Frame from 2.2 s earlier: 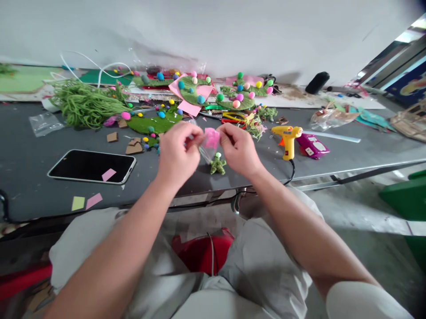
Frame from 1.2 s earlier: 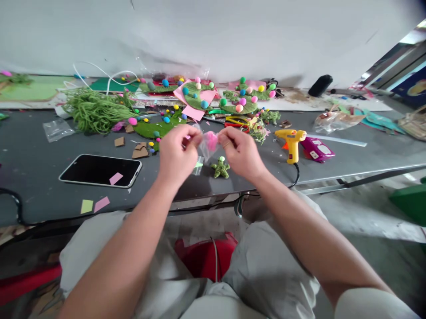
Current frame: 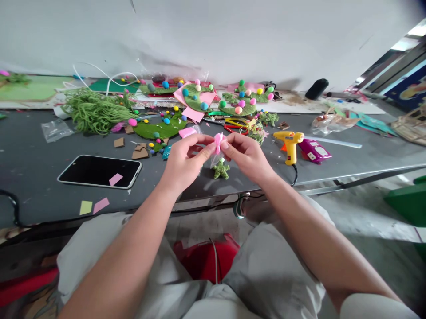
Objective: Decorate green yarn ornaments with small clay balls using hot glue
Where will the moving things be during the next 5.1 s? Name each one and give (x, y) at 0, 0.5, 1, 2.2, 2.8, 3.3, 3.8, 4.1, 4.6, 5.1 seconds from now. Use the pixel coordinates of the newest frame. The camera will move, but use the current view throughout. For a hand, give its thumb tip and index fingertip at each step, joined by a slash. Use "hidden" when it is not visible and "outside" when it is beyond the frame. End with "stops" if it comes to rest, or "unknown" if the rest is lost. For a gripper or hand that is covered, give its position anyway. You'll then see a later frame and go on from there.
small clear bag of pink clay: (218, 144) (215, 145) (211, 146) (213, 146) (206, 144) (215, 148) (213, 145) (211, 148) (210, 149) (208, 151)
left hand: (219, 147)/(216, 143) (212, 144)/(210, 147) (209, 141)/(206, 149) (207, 144)/(205, 154) (201, 138)/(198, 148) (209, 136)/(209, 144) (218, 146)/(211, 140) (213, 138)/(213, 141) (209, 139)/(208, 144) (203, 139)/(201, 146)
right hand: (219, 145)/(224, 151) (217, 146)/(223, 149) (213, 143)/(220, 151) (218, 143)/(220, 153) (229, 139)/(227, 147) (226, 144)/(227, 150) (223, 146)/(222, 151) (219, 149)/(220, 153) stops

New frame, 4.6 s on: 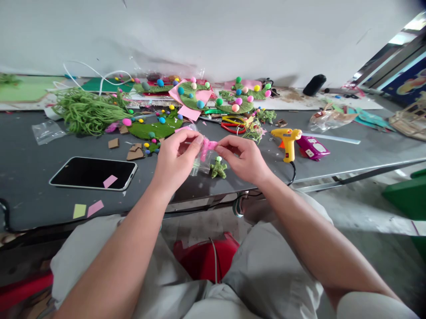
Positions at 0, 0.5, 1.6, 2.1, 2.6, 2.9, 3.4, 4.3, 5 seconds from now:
small clear bag of pink clay: (206, 148) (204, 150) (206, 152) (208, 154) (206, 149) (204, 146) (214, 153) (219, 156) (221, 161)
left hand: (204, 138)/(204, 143) (198, 138)/(196, 145) (201, 137)/(197, 148) (206, 140)/(200, 152) (208, 136)/(201, 137) (205, 137)/(198, 135) (213, 148)/(207, 150) (220, 157)/(215, 156) (227, 162)/(215, 162)
right hand: (215, 149)/(216, 154) (214, 149)/(215, 155) (211, 150)/(213, 156) (211, 151)/(212, 157) (216, 138)/(219, 145) (220, 144)/(222, 148) (225, 159)/(229, 161) (236, 161)/(232, 159) (230, 168)/(229, 163)

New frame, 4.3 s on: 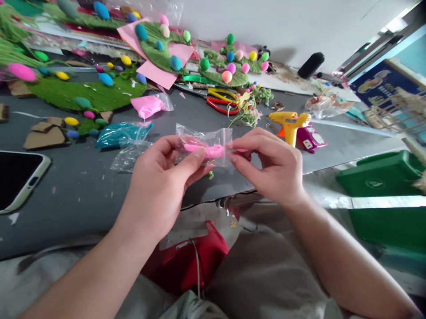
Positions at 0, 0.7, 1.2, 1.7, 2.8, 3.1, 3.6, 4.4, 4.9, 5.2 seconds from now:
small clear bag of pink clay: (205, 148) (206, 156) (202, 159) (152, 118) (145, 119) stops
small pink clay ball: hidden hidden hidden (243, 134) (226, 154) (223, 165) (232, 153) (220, 158) hidden hidden
left hand: (206, 150)/(198, 148) (217, 158)/(198, 157) (222, 161)/(208, 159) (163, 131)/(151, 107) (200, 163)/(214, 149) (197, 160)/(210, 142) (182, 150)/(192, 132) (220, 157)/(220, 150) (186, 128)/(187, 146) (185, 131)/(186, 149)
right hand: (231, 157)/(226, 153) (221, 168)/(219, 159) (221, 170)/(217, 169) (246, 133)/(238, 137) (224, 157)/(214, 158) (213, 175)/(217, 171) (228, 148)/(221, 159) (215, 163)/(212, 156) unknown

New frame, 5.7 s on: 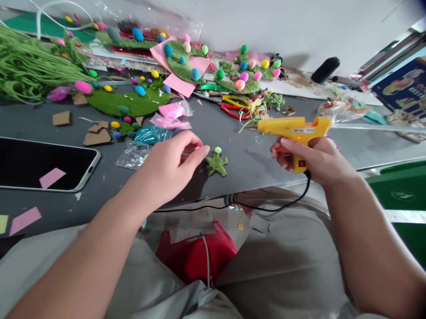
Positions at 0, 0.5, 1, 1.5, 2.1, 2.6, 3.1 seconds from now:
yellow hot glue gun: (298, 134) (284, 158) (260, 163) (255, 164) (254, 164) (273, 163) (294, 135)
left hand: (209, 150)/(202, 154) (212, 167)/(204, 165) (204, 161)/(207, 157) (202, 167)/(207, 164) (203, 170)/(205, 171) (202, 163)/(204, 158) (211, 164)/(216, 160)
right hand: (279, 143)/(278, 151) (264, 173)/(265, 179) (242, 175)/(247, 183) (239, 175)/(241, 180) (239, 176)/(247, 185) (257, 175)/(260, 182) (277, 136)/(279, 144)

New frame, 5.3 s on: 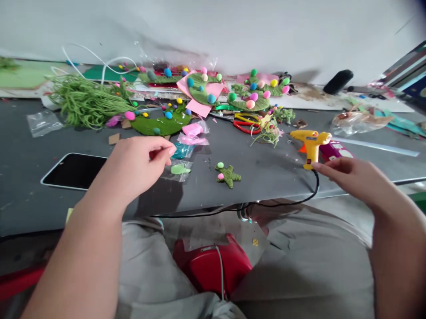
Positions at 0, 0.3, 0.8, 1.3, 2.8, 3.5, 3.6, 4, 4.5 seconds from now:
clear bag of teal clay: (182, 152) (174, 150) (182, 147) (218, 165) (194, 154) (183, 152) stops
clear bag of light green clay: (178, 169) (178, 169) (178, 169) (178, 169) hidden (189, 173) (190, 175) (185, 177) (218, 175)
left hand: (168, 153)/(172, 156) (183, 152)/(177, 143) (187, 153)/(185, 137) (222, 171)/(221, 155) (203, 155)/(204, 138) (196, 179)/(182, 172) (195, 178)/(183, 175) (190, 179)/(186, 170) (212, 180)/(219, 158)
right hand: (311, 165)/(326, 176) (265, 174)/(262, 174) (226, 167)/(226, 169) (231, 168)/(226, 148) (281, 129)/(278, 135) (242, 165)/(241, 165) (243, 166)/(238, 165) (240, 172)/(235, 172) (232, 178)/(229, 171)

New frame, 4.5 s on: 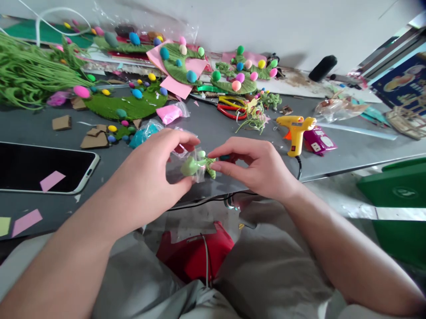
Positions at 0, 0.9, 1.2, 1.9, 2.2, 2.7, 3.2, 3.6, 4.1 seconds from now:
clear bag of light green clay: (193, 166) (213, 164) (214, 165) (185, 148) (171, 151) (149, 164) stops
small teal clay piece: (214, 159) (230, 160) (231, 162) (226, 158) (223, 157) (220, 154) (218, 155) (217, 155) (218, 158)
small light green clay piece: hidden hidden hidden (252, 128) (232, 149) (216, 154) (220, 154) (224, 153) hidden
left hand: (189, 172)/(197, 145) (207, 171)/(218, 151) (209, 169)/(219, 152) (184, 154)/(186, 138) (175, 154)/(179, 132) (216, 168)/(219, 148) (226, 164)/(217, 148) (216, 156)/(210, 143) (221, 165)/(214, 143)
right hand: (211, 168)/(208, 160) (216, 168)/(218, 166) (215, 170)/(219, 169) (250, 126)/(248, 127) (229, 146)/(231, 150) (219, 164)/(215, 152) (217, 170)/(214, 160) (223, 159)/(222, 156) (217, 166)/(209, 154)

